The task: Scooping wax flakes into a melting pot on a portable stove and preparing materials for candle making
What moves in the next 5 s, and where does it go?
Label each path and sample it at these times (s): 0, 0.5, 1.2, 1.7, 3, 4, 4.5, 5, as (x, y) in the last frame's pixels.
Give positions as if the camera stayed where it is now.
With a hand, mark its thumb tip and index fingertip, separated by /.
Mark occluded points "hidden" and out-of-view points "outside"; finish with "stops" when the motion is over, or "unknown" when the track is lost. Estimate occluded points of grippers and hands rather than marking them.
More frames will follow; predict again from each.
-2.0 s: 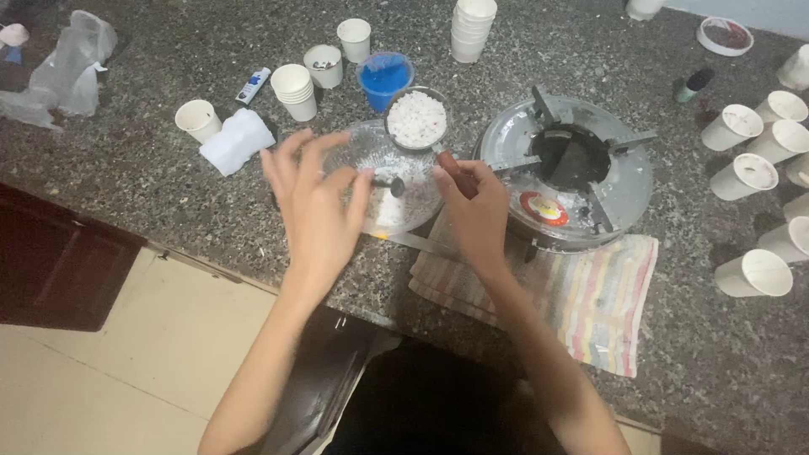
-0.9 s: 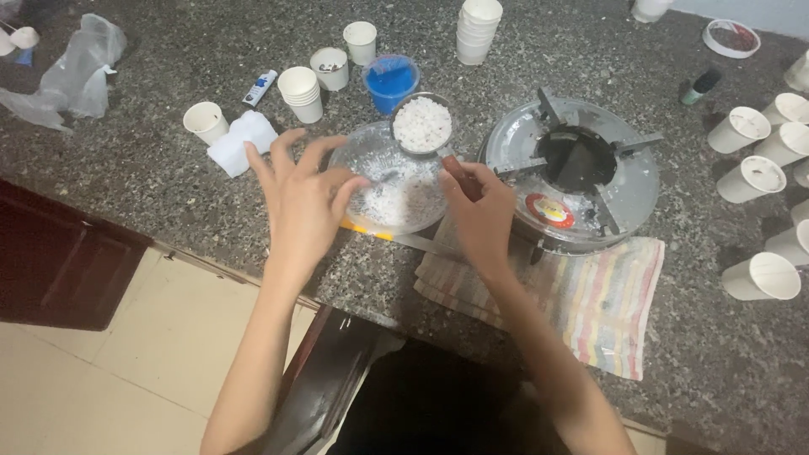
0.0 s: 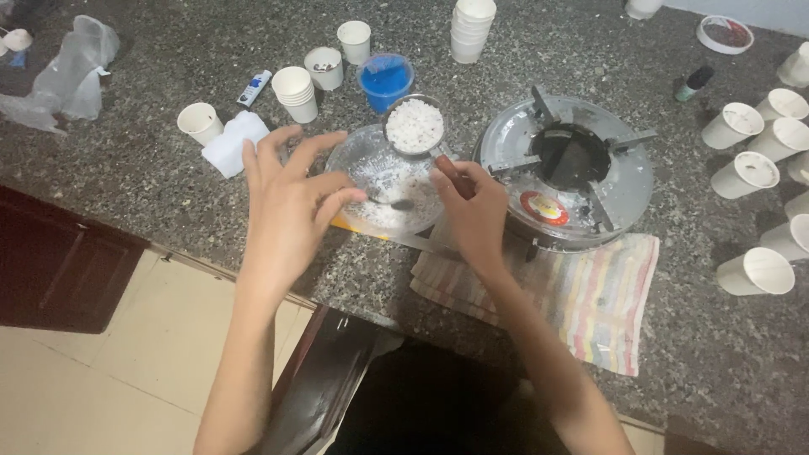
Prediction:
small metal spoon: (377, 201) (361, 205) (349, 193) (367, 182) (330, 163) (376, 181) (352, 171) (370, 193)
left hand: (368, 195)/(352, 202) (356, 194)/(339, 206) (321, 173)/(323, 195) (336, 165)/(344, 183) (291, 146)/(301, 170) (358, 172)/(350, 181) (335, 162)/(331, 182) (349, 186)/(350, 196)

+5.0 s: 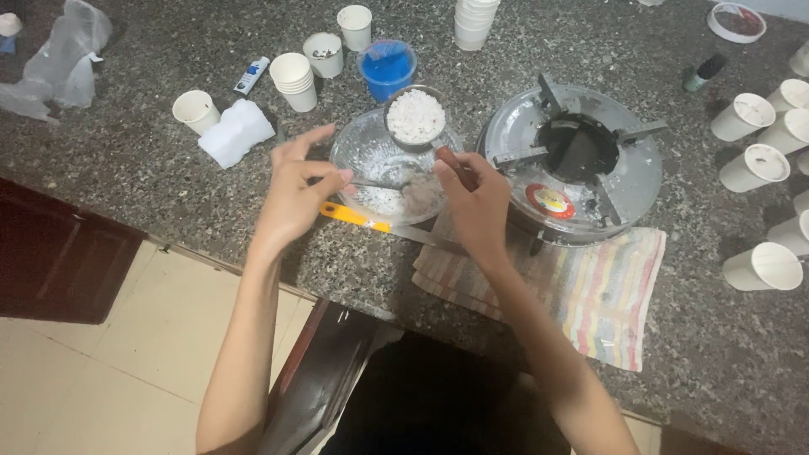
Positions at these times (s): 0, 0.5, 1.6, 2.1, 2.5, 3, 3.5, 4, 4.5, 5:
metal melting cup with wooden handle: (416, 119) (424, 111) (399, 139) (424, 112) (417, 118) (417, 118) (412, 120) (412, 122) (409, 123) (407, 129)
small metal spoon: (372, 185) (362, 177) (350, 125) (380, 195) (394, 192) (370, 196) (366, 170) (374, 195) (372, 196) (340, 145)
left hand: (349, 177)/(351, 188) (328, 165)/(337, 178) (311, 133)/(318, 141) (352, 177)/(355, 200) (370, 180)/(365, 198) (350, 191)/(342, 199) (349, 170)/(344, 179) (351, 192)/(351, 198) (347, 189)/(353, 198) (290, 139)/(309, 153)
right hand: (438, 164)/(441, 161) (442, 163)/(450, 153) (432, 172)/(430, 183) (446, 159)/(449, 158) (443, 163)/(442, 158) (443, 161)/(442, 159) (439, 166)/(440, 164) stops

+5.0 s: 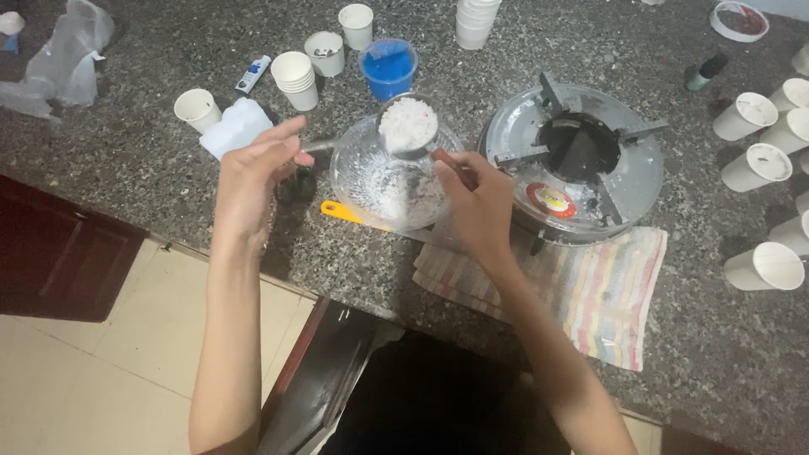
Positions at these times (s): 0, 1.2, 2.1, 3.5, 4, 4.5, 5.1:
metal melting cup with wooden handle: (408, 128) (400, 133) (406, 128) (415, 122) (412, 127) (398, 140) (425, 106)
small metal spoon: (341, 143) (364, 138) (323, 111) (373, 184) (353, 162) (343, 127) (343, 157)
left hand: (292, 137)/(311, 151) (332, 146)/(337, 155) (277, 122)/(284, 130) (352, 179)/(356, 183) (305, 148)/(319, 158) (302, 131)/(313, 139) (307, 146)/(309, 160)
right hand: (435, 164)/(437, 159) (434, 167)/(428, 170) (439, 163)/(430, 164) (438, 163)/(437, 159) (444, 167)/(445, 164) (434, 172)/(433, 169) (453, 154)/(449, 154)

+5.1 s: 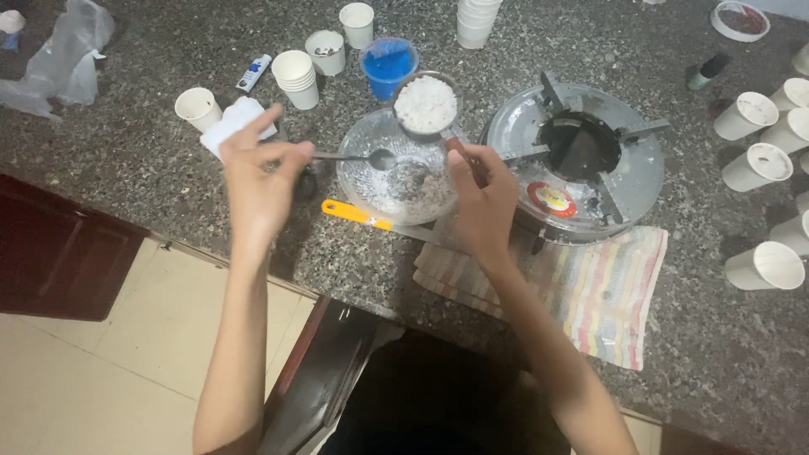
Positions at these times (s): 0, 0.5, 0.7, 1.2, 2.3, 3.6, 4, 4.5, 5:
metal melting cup with wooden handle: (426, 106) (422, 116) (422, 115) (420, 117) (417, 123) (397, 135) (398, 134) (404, 129) (410, 123)
small metal spoon: (344, 157) (379, 170) (391, 177) (347, 184) (347, 140) (359, 134) (360, 139) (363, 133) (364, 127)
left hand: (308, 145)/(310, 160) (352, 162)/(351, 169) (374, 172)/(370, 179) (323, 167)/(317, 190) (293, 132)/(313, 145) (321, 138)/(329, 144) stops
right hand: (454, 154)/(450, 154) (451, 158)/(448, 155) (451, 158)/(448, 157) (447, 158)/(446, 156) (447, 158)/(450, 155) (435, 164)/(429, 172) (437, 161)/(427, 166) (440, 160)/(433, 164) (446, 155)/(437, 170)

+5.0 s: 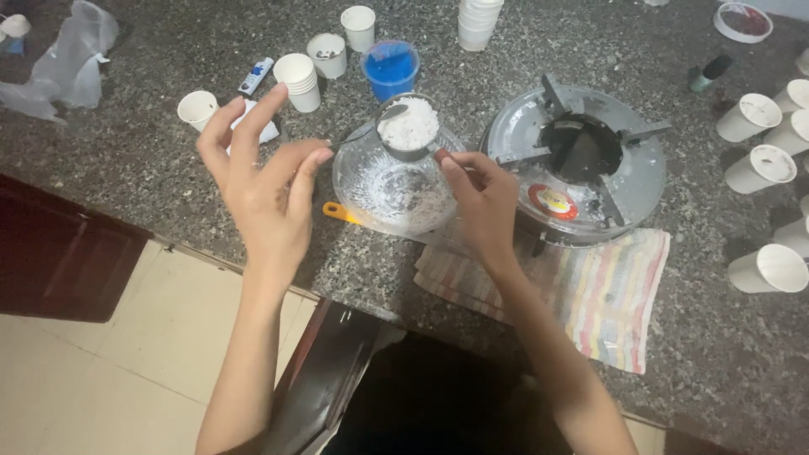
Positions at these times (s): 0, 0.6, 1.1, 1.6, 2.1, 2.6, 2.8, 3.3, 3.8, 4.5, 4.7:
metal melting cup with wooden handle: (408, 126) (409, 124) (422, 115) (421, 117) stops
small metal spoon: (362, 131) (342, 128) (387, 205) (394, 197) (391, 191) (400, 187) (403, 187) (391, 178) (379, 186) (381, 181) (371, 181)
left hand: (318, 144)/(328, 153) (295, 139)/(306, 142) (373, 195)/(372, 192) (384, 186)/(376, 198) (382, 181)/(376, 190) (382, 176)/(379, 189) (388, 178)/(383, 194) (378, 172)/(375, 189) (370, 179)/(360, 187) (370, 177)/(362, 187) (359, 164)/(351, 180)
right hand: (445, 158)/(436, 173) (445, 159)/(437, 166) (455, 154)/(448, 157) stops

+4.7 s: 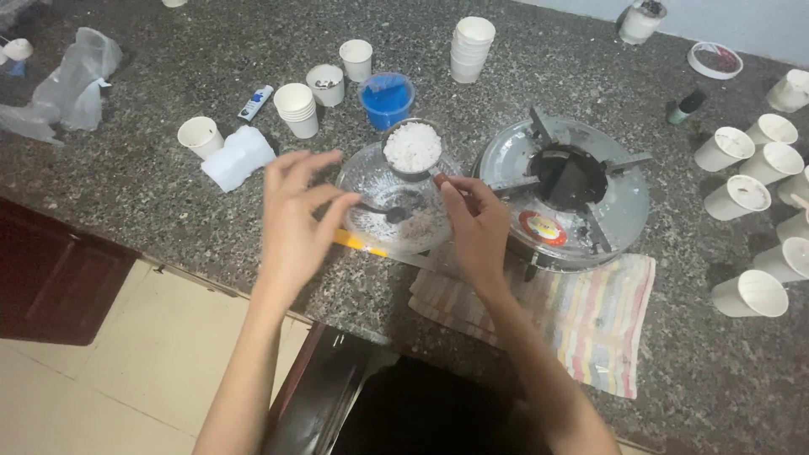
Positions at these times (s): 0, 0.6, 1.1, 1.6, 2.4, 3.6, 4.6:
metal melting cup with wooden handle: (412, 149) (415, 149) (412, 153) (397, 167) (416, 144) (412, 152) (425, 148)
small metal spoon: (368, 209) (373, 208) (353, 189) (345, 162) (343, 190) (360, 191) (368, 193)
left hand: (356, 192)/(348, 207) (350, 194)/(352, 210) (309, 170)/(322, 181) (308, 162)/(318, 176) (305, 172)/(314, 194) (333, 177)/(336, 197) (336, 271)/(332, 257)

